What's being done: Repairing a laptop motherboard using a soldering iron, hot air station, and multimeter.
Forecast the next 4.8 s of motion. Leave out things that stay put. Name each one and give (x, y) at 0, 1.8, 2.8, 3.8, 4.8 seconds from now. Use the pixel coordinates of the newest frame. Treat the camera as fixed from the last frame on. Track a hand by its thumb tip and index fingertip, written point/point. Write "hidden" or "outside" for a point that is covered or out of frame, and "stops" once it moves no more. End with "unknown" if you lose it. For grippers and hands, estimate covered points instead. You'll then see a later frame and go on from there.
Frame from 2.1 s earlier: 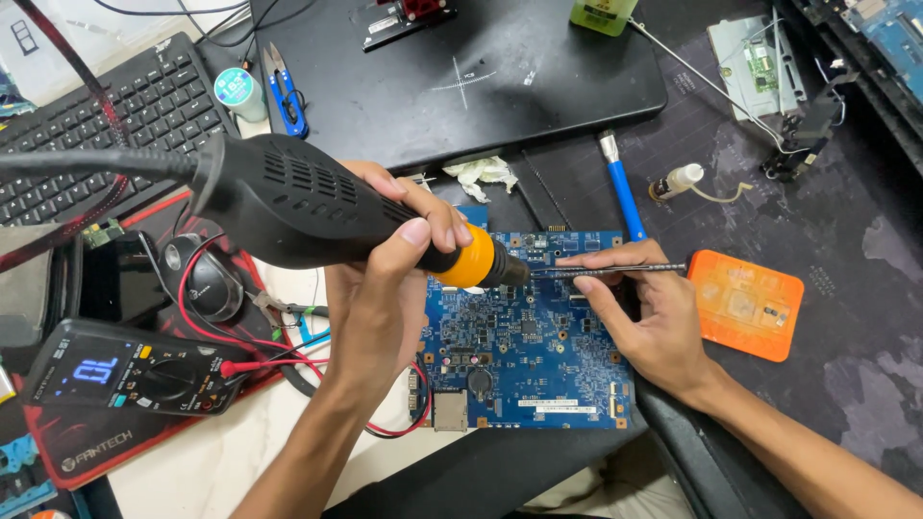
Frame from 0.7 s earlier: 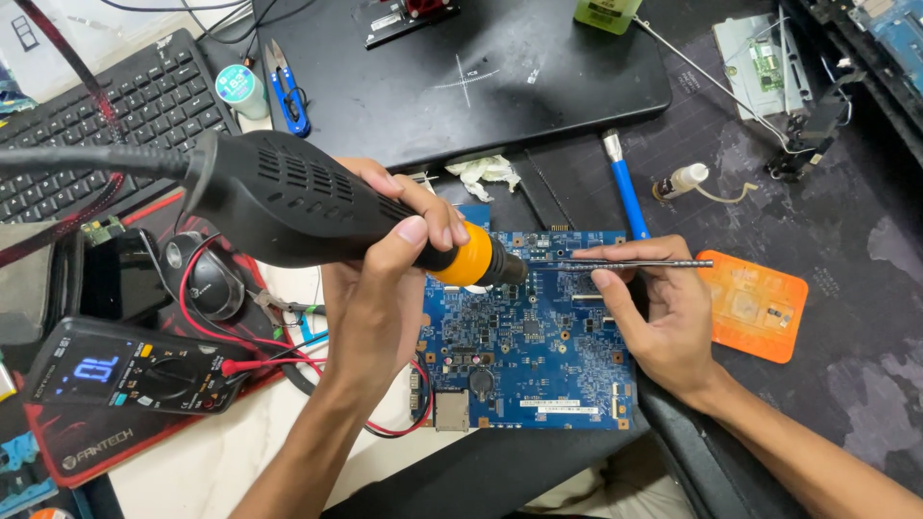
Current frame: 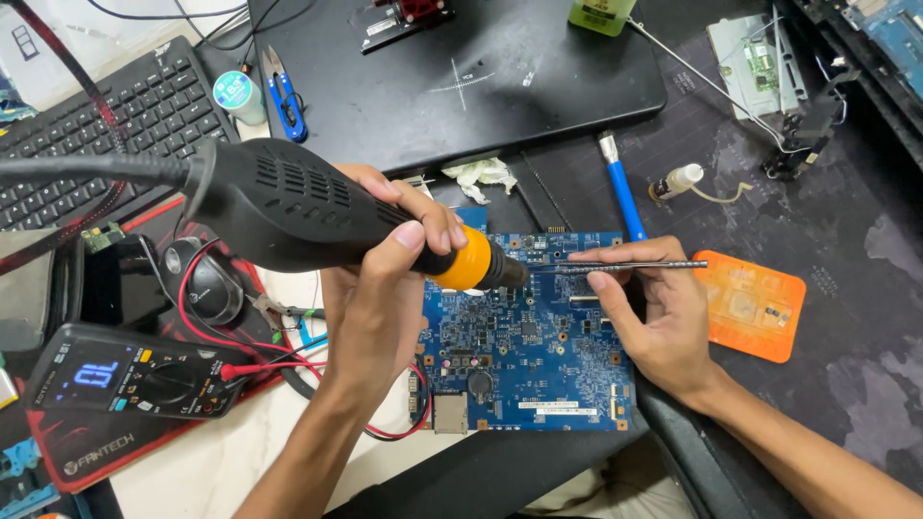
metal tweezers: (623, 265) (608, 271) (605, 274) (624, 267) (607, 275)
right hand: (596, 280)/(611, 254) (583, 288)/(583, 264) (584, 289)/(581, 267) (595, 283)/(610, 257) (584, 290)/(581, 268)

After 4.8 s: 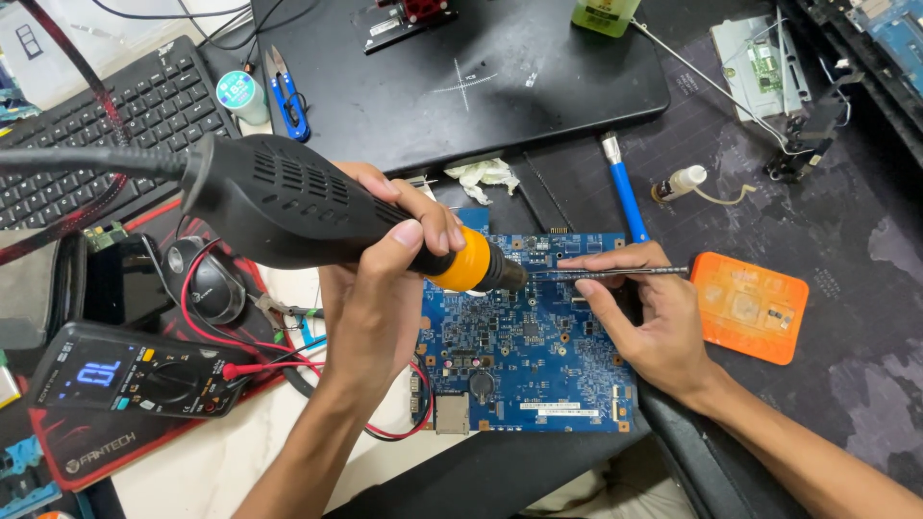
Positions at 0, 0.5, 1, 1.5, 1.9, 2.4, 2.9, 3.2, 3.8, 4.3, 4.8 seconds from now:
black and orange hot air gun: (337, 216) (341, 218) (295, 211) (349, 240) (447, 246) (412, 247) (330, 213) (330, 201) (331, 189) stops
metal tweezers: (609, 272) (608, 274) (621, 265) (803, 291) (863, 338) (859, 333) (665, 281) (641, 260) (653, 261) (653, 260) (627, 273)
tiny black chip: hidden hidden hidden hidden (754, 310) (736, 299) stops
left hand: (414, 232)/(389, 200) (414, 233)/(389, 202) (381, 226)/(354, 193) (423, 267)/(401, 224) (499, 285)/(479, 245) (456, 278)/(437, 241) (405, 231)/(379, 200) (410, 221)/(386, 191) (409, 215)/(387, 184) stops
right hand: (585, 288)/(583, 265) (585, 289)/(584, 268) (596, 280)/(608, 255) (771, 303)/(797, 282) (837, 346)/(868, 328) (831, 341)/(864, 321) (638, 295)/(653, 270) (614, 271)/(632, 244) (624, 271)/(645, 247) (625, 271)/(644, 246) (599, 284)/(610, 258)

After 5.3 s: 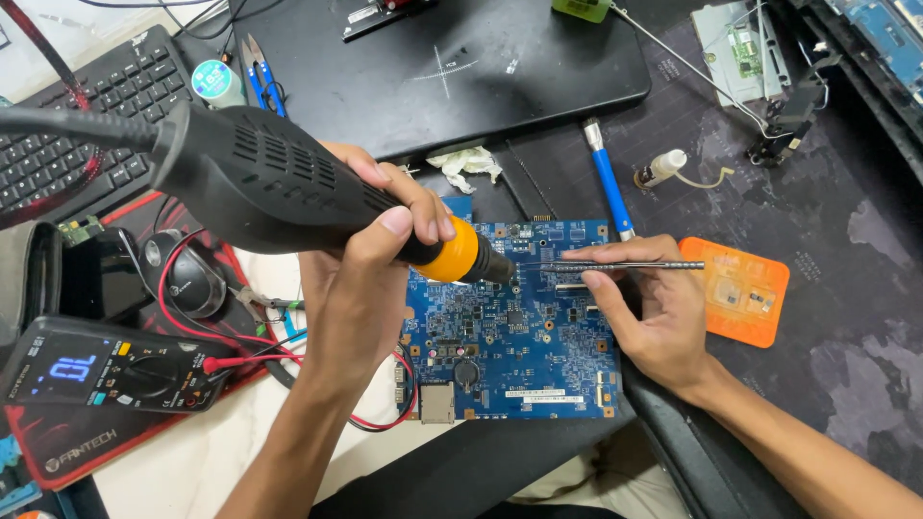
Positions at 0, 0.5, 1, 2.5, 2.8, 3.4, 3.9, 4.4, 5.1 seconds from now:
black and orange hot air gun: (314, 193) (313, 190) (313, 191) (314, 190) (310, 188) (315, 194) (312, 193) (285, 205) (424, 231)
metal tweezers: (622, 265) (594, 268) (591, 268) (591, 267) (591, 268) (592, 268) (592, 269) (625, 261) (838, 326)
left hand: (401, 218)/(377, 188) (399, 215)/(376, 187) (398, 215)/(375, 187) (399, 215)/(376, 188) (397, 213)/(375, 187) (400, 219)/(378, 188) (399, 220)/(377, 188) (376, 221)/(350, 190) (511, 267)/(481, 230)
right hand: (591, 279)/(602, 252) (570, 284)/(570, 259) (568, 283)/(569, 259) (567, 283)/(567, 259) (567, 284)/(568, 261) (568, 285)/(568, 260) (568, 284)/(569, 261) (602, 276)/(609, 252) (815, 334)/(840, 318)

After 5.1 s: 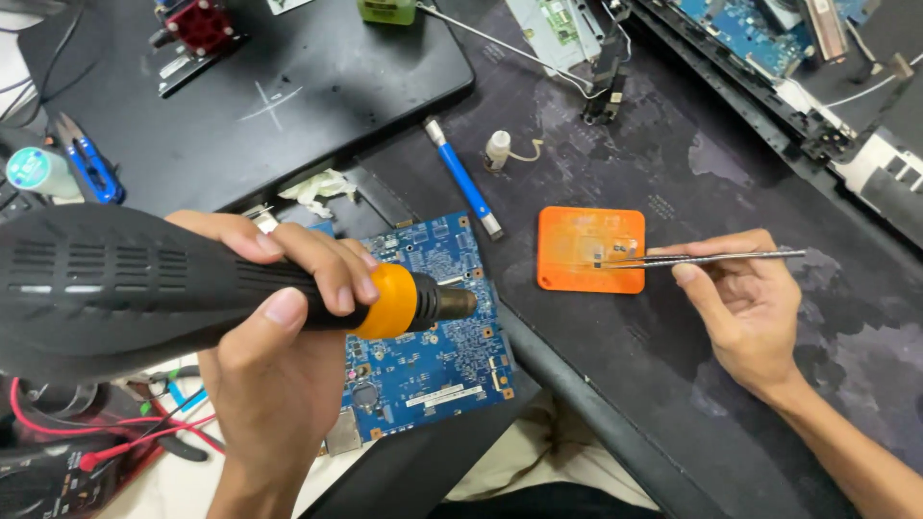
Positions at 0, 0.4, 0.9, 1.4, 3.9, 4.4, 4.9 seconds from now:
black and orange hot air gun: (180, 293) (206, 289) (207, 287) (197, 292) outside outside outside
metal tweezers: (699, 259) (699, 259) (700, 255) (701, 258) (665, 268) stops
left hand: (293, 303)/(267, 271) (316, 299)/(289, 268) (314, 294)/(289, 268) (304, 301)/(280, 271) outside outside outside

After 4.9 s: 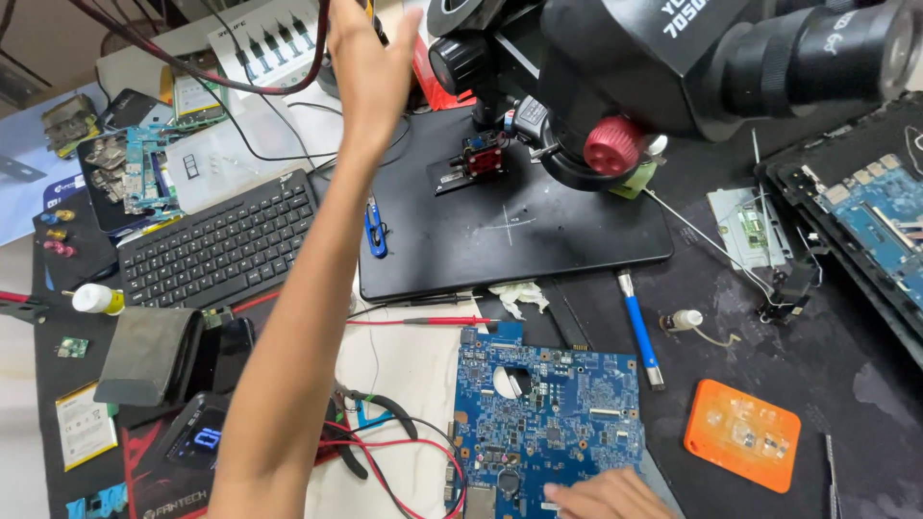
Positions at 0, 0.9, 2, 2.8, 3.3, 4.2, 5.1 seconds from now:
metal tweezers: (832, 476) (832, 476) (832, 476) (848, 502) (879, 392) (888, 417) (757, 343)
small torn wad of tissue: hidden hidden (584, 327) hidden hidden hidden (627, 320)
left hand: (406, 10)/outside (514, 307)/(514, 294) (572, 348)/(577, 300) (710, 388)/(690, 368) (680, 355)/(662, 345) (628, 343)/(624, 336) (612, 302)/(630, 314)

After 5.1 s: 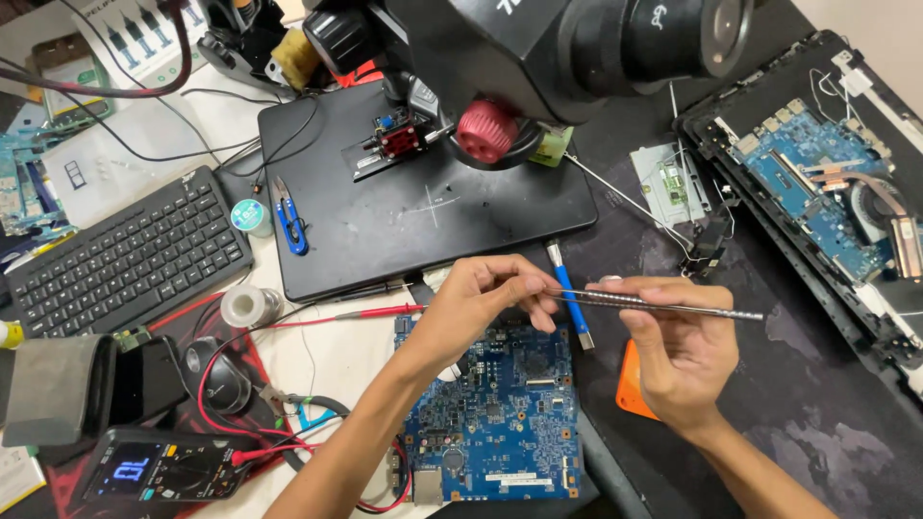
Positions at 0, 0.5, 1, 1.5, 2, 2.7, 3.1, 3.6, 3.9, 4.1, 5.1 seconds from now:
metal tweezers: (656, 306) (657, 293) (661, 280) hidden hidden hidden (663, 133) (616, 86) (579, 101) (654, 158) (525, 374)
small torn wad of tissue: (549, 293) (558, 282) (564, 270) hidden hidden hidden (570, 138) (563, 105) (556, 109) (539, 162) (475, 364)
left hand: (535, 277)/(554, 287) (543, 274)/(563, 287) (542, 267)/(562, 272) (508, 239)/(536, 225) (502, 233)/(533, 226) (428, 275)/(439, 257) (383, 331)/(383, 312) (399, 336)/(396, 315) (401, 337)/(399, 315) (399, 337)/(398, 309) (404, 333)/(405, 304)
right hand: (629, 310)/(654, 291) (630, 303)/(655, 287) (628, 284)/(651, 270) (617, 95)/(628, 76) (614, 99)/(619, 80) (615, 94)/(619, 76) (650, 129)/(672, 125) (613, 89)/(620, 78) (603, 97)/(606, 80) (633, 168)/(657, 150) (532, 377)/(533, 373)

